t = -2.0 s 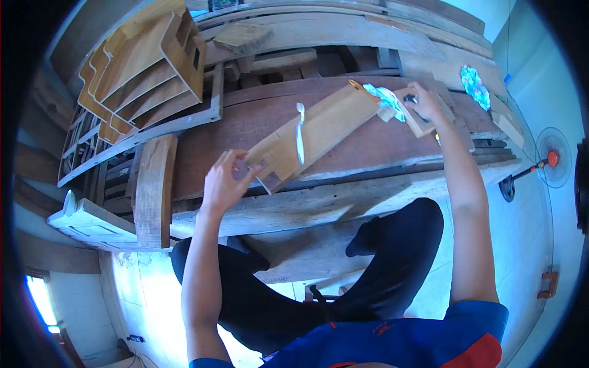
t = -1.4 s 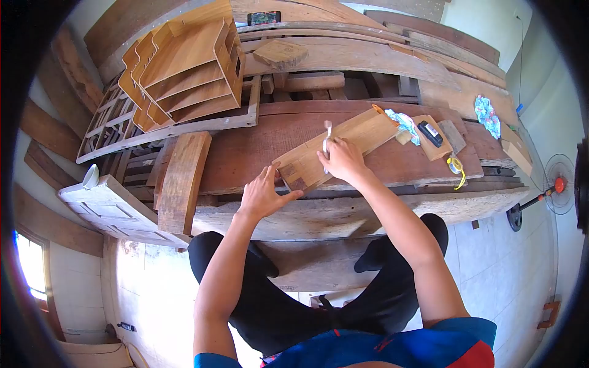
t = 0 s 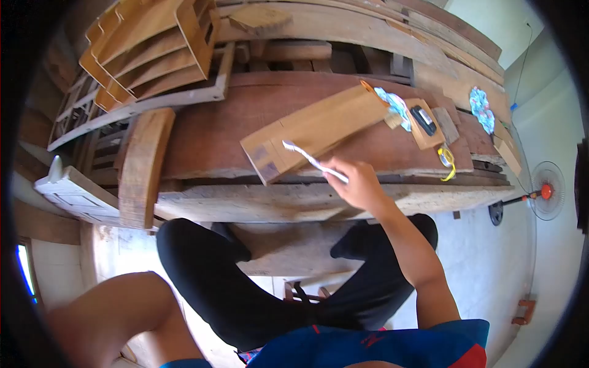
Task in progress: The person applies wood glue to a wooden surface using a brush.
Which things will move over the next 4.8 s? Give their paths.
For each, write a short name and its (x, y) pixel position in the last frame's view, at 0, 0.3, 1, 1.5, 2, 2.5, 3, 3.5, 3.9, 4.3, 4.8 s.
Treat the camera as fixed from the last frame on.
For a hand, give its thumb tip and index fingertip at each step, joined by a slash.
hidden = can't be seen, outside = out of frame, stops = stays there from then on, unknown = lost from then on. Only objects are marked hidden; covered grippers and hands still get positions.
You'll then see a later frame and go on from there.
white and purple toothbrush: (316, 162) (327, 150) (337, 142) (303, 148) (291, 162) (281, 182) (288, 170) (291, 174) (312, 148) (314, 148) (317, 143)
right hand: (327, 175)/(326, 169) (338, 161)/(338, 156) (339, 159)/(341, 157) (314, 163)/(316, 161) (303, 177)/(303, 173) (296, 189)/(295, 185) (304, 177)/(304, 171) (303, 183)/(303, 179) (321, 161)/(321, 157) stops

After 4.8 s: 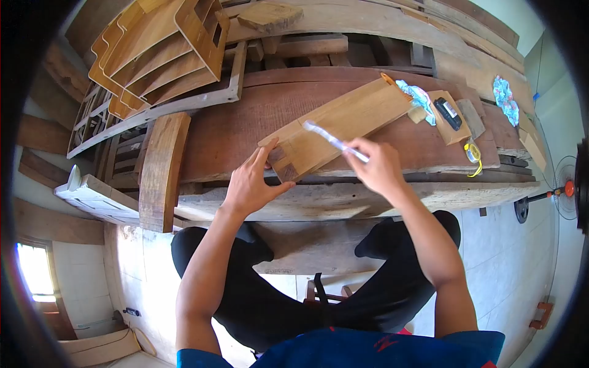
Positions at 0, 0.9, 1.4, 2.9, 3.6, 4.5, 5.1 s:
white and purple toothbrush: (336, 142) (328, 163) (356, 136) (315, 167) (327, 144) (301, 182) (317, 162)
right hand: (342, 161)/(344, 158) (338, 174)/(341, 168) (359, 154)/(361, 150) (329, 182)/(328, 173) (335, 158)/(333, 152) (312, 190)/(307, 182) (330, 172)/(329, 168)

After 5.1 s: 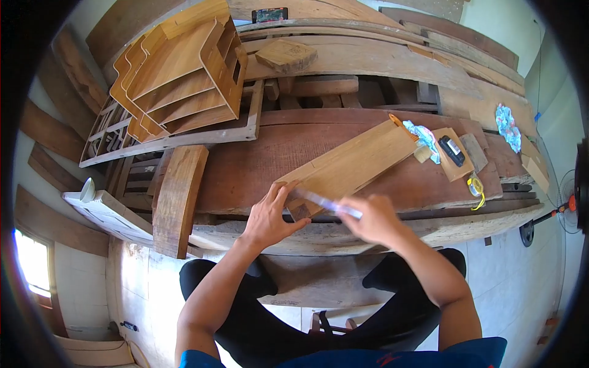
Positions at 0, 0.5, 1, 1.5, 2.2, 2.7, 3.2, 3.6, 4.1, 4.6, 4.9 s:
white and purple toothbrush: (329, 204) (332, 208) (334, 201) (360, 181) (329, 210) (320, 223) (335, 207) (343, 192) (328, 216) (363, 175) (354, 181)
left hand: (309, 222)/(296, 181) (309, 220)/(290, 169) (308, 222)/(287, 167) (308, 222)/(289, 168) (310, 219)/(293, 167) (311, 219)/(295, 168) (310, 219)/(295, 170) (310, 220)/(296, 172) (311, 218)/(296, 171) (277, 178)/(264, 155) (160, 315)/(128, 193)
right hand: (340, 214)/(339, 209) (342, 215)/(343, 207) (348, 209)/(349, 206) (364, 195)/(372, 196) (338, 222)/(349, 224) (329, 234)/(343, 240) (341, 221)/(355, 225) (350, 208)/(360, 214) (341, 223)/(353, 229) (365, 187)/(375, 196) (361, 191)/(371, 200)

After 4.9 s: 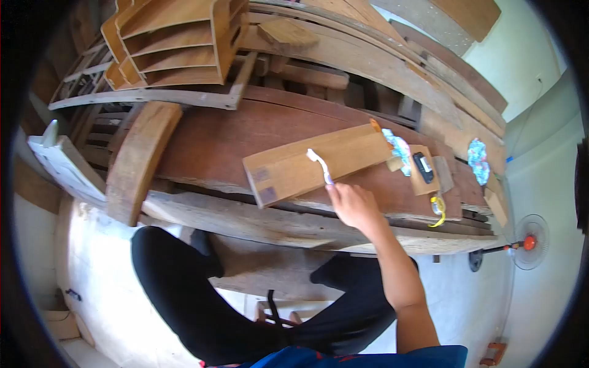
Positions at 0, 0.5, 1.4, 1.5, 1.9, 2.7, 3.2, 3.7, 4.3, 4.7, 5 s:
white and purple toothbrush: (327, 174) (328, 175) (330, 179) (319, 188) (297, 196) (285, 204) (281, 200) (286, 197) (291, 199) (325, 171) (331, 169)
right hand: (332, 186)/(340, 196) (336, 173)/(341, 182) (337, 191)/(342, 203) (325, 200)/(334, 207) (307, 203)/(315, 211) (291, 216)/(307, 228) (285, 208)/(302, 223) (293, 208)/(310, 225) (298, 212)/(315, 230) (321, 187)/(334, 206) (328, 182)/(340, 201)

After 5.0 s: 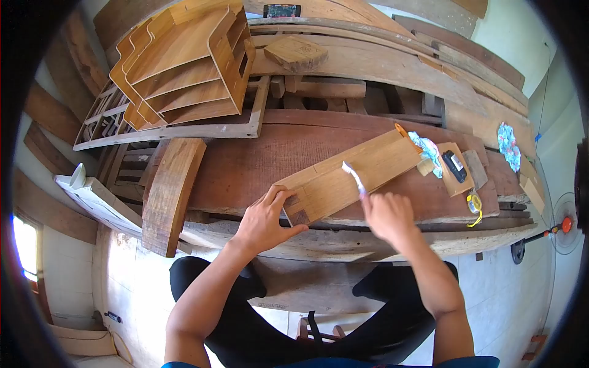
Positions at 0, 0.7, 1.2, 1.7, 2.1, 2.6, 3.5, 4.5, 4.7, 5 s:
white and purple toothbrush: (360, 185) (322, 224) (360, 186) (345, 193) (346, 194) (363, 180) (356, 187) (336, 194) (339, 188) (337, 189)
right hand: (358, 199)/(373, 215) (335, 228)/(356, 242) (359, 200)/(376, 215) (347, 206)/(362, 227) (348, 207)/(362, 219) (362, 189)/(375, 210) (355, 198)/(369, 216) (345, 204)/(348, 204) (350, 199)/(354, 198) (346, 197)/(354, 200)

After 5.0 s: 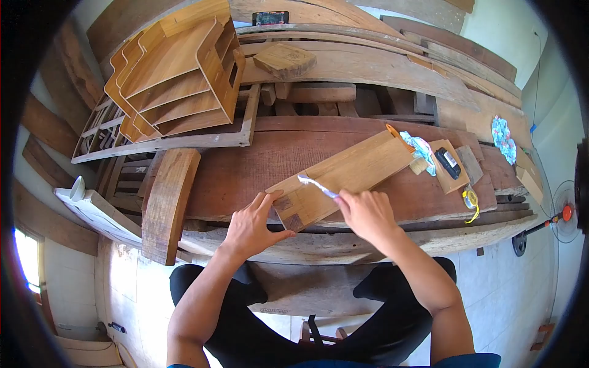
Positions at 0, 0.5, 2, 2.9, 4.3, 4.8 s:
white and purple toothbrush: (329, 192) (329, 192) (307, 217) (314, 216) (319, 218) (336, 194)
right hand: (338, 200)/(346, 202) (337, 200)/(345, 201) (318, 222)/(327, 223) (327, 224)/(336, 225) (331, 223)/(340, 225) (342, 206)/(349, 206)

